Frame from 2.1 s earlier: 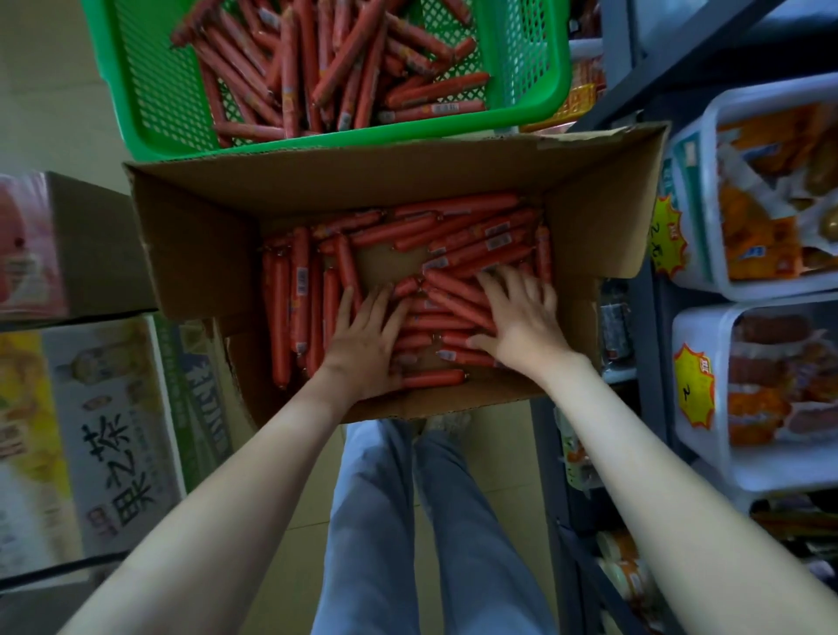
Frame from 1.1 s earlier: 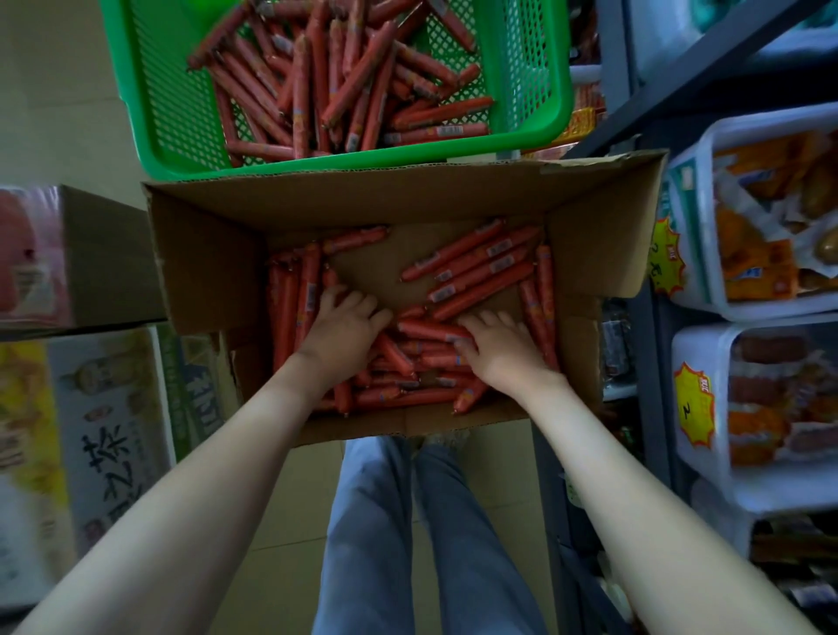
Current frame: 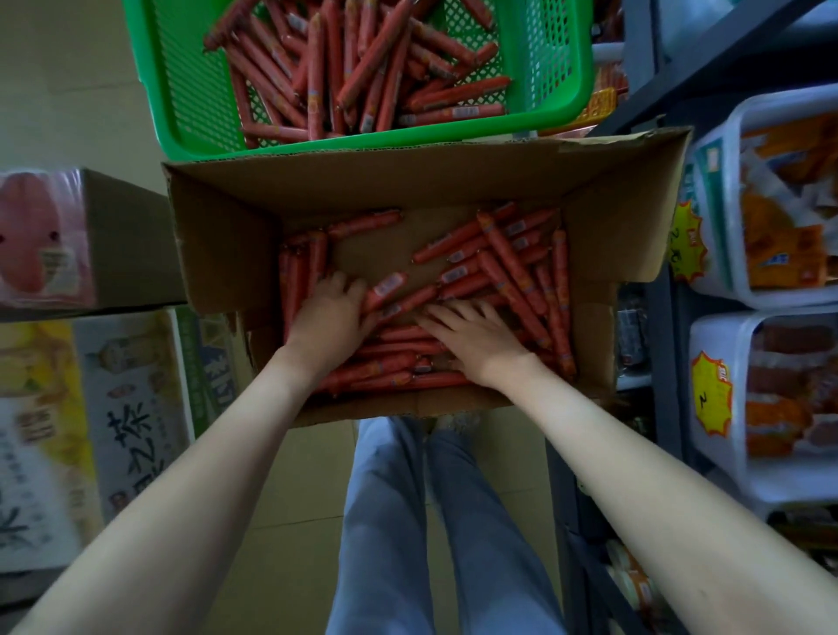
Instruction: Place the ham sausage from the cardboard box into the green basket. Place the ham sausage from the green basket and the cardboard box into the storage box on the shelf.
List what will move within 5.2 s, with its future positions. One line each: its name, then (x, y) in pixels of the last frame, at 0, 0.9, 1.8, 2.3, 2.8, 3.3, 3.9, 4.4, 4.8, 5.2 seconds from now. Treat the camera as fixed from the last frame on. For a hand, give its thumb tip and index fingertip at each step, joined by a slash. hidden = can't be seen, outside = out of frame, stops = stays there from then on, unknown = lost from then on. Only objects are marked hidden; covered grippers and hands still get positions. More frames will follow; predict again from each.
bunch of red ham sausages: (377, 295) (412, 298) hidden hidden hidden hidden hidden hidden hidden hidden
left hand: (379, 308)/(361, 283) (401, 320)/(390, 287) unknown
right hand: (444, 354)/(415, 307) (478, 321)/(491, 292) unknown

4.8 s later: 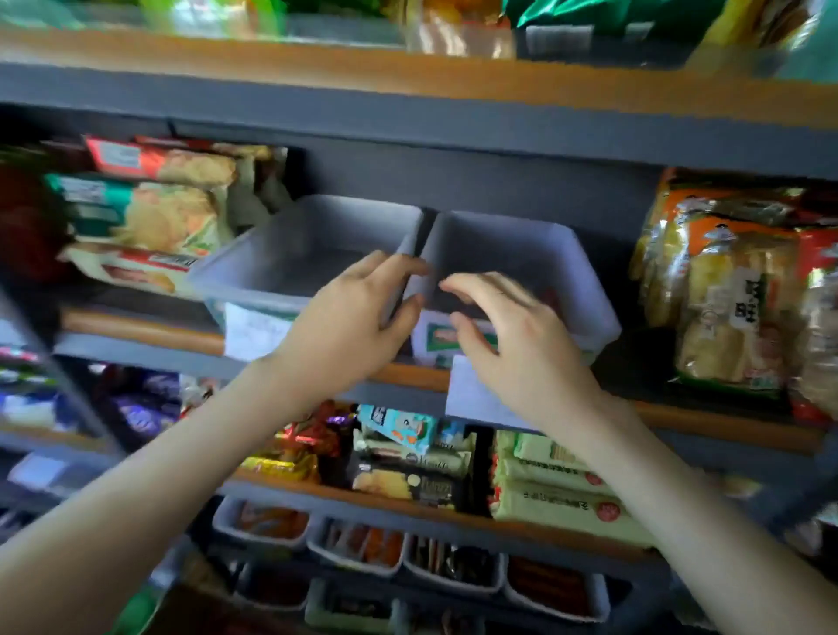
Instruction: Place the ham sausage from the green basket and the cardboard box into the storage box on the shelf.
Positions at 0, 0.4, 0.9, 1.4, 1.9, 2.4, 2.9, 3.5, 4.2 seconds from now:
bunch of red ham sausages: hidden hidden hidden outside outside outside outside (157, 594) (436, 253)
left hand: (421, 293)/(425, 271) outside outside outside outside outside outside (185, 607)/(188, 581) (437, 299)/(413, 316)
right hand: (459, 309)/(445, 284) (150, 624)/(133, 588) outside outside outside outside outside (151, 604)/(160, 584) (397, 280)/(391, 253)

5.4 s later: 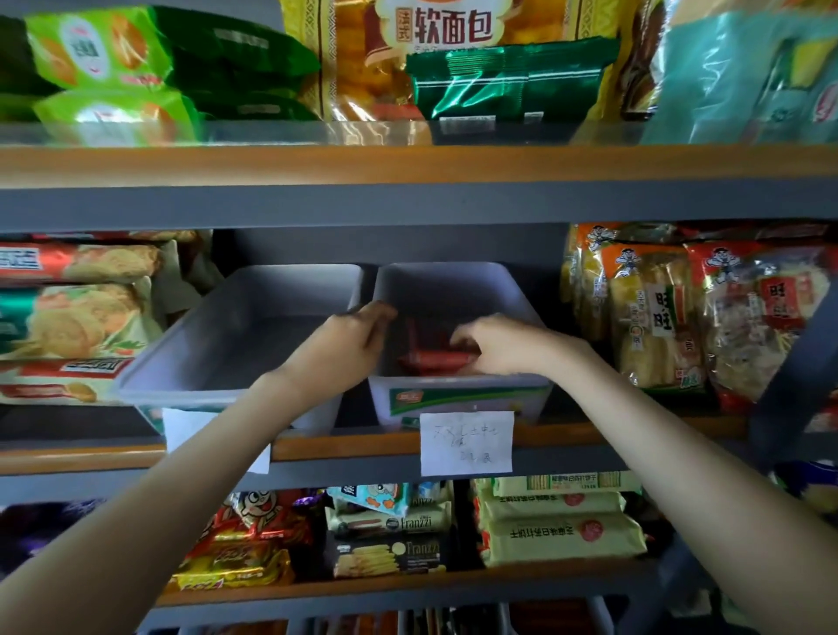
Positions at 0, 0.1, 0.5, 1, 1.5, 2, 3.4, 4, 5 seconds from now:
bunch of red ham sausages: hidden hidden hidden hidden outside outside (477, 344) hidden hidden
left hand: (377, 325)/(394, 309) (383, 334)/(394, 324) (205, 523)/(214, 479) outside outside outside (480, 338)/(429, 292) outside outside
right hand: (455, 370)/(446, 336) (437, 366)/(434, 333) (232, 517)/(220, 499) outside outside outside (491, 350)/(482, 302) outside outside

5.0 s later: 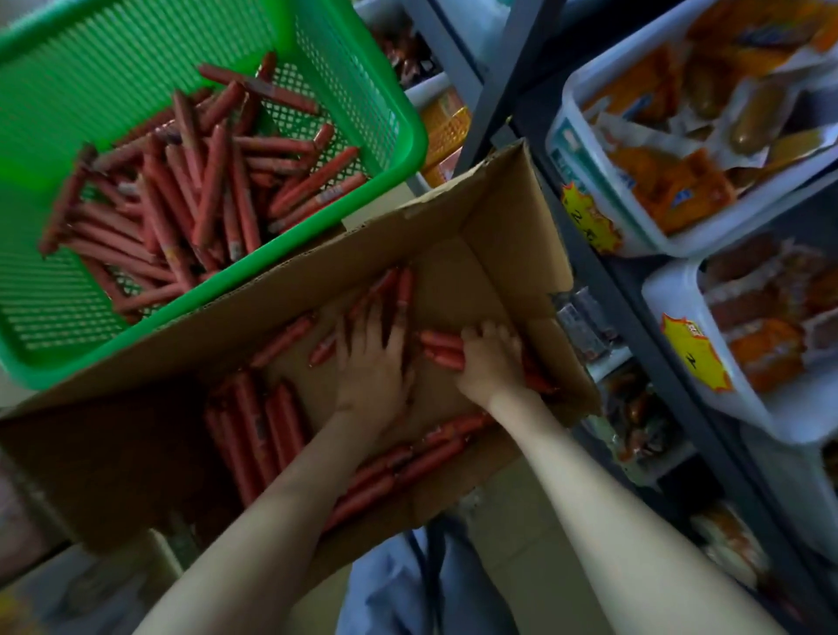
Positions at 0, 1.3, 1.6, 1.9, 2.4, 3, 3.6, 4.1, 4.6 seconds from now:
bunch of red ham sausages: hidden hidden hidden hidden hidden hidden hidden (239, 453) (285, 423)

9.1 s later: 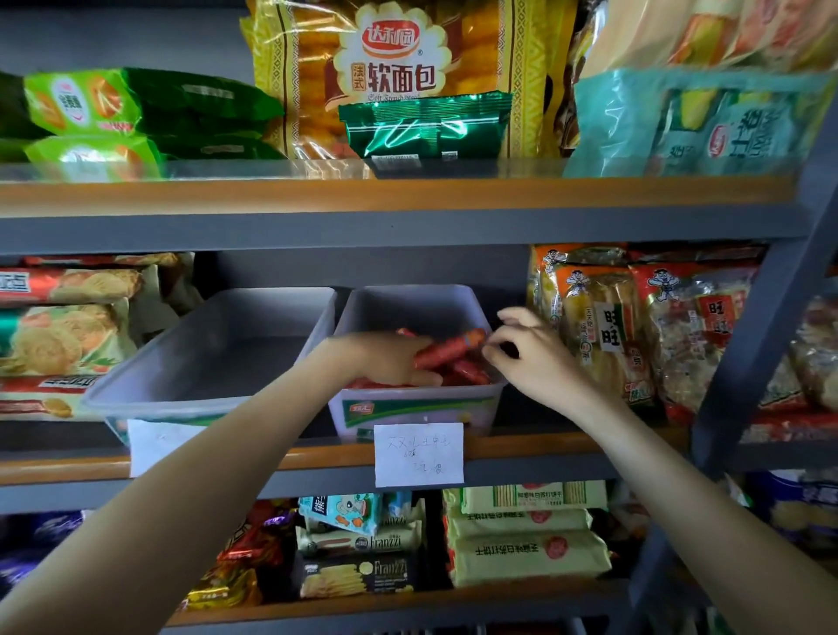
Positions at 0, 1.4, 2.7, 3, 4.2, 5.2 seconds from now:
bunch of red ham sausages: hidden outside outside outside (293, 336) (282, 289)
single red ham sausage: hidden hidden outside outside (394, 322) (398, 350)
left hand: (445, 375)/(441, 370) outside outside outside (335, 332)/(321, 342) (318, 316)/(309, 303)
right hand: (484, 346)/(483, 343) outside outside outside (394, 333)/(384, 297) (402, 359)/(385, 310)

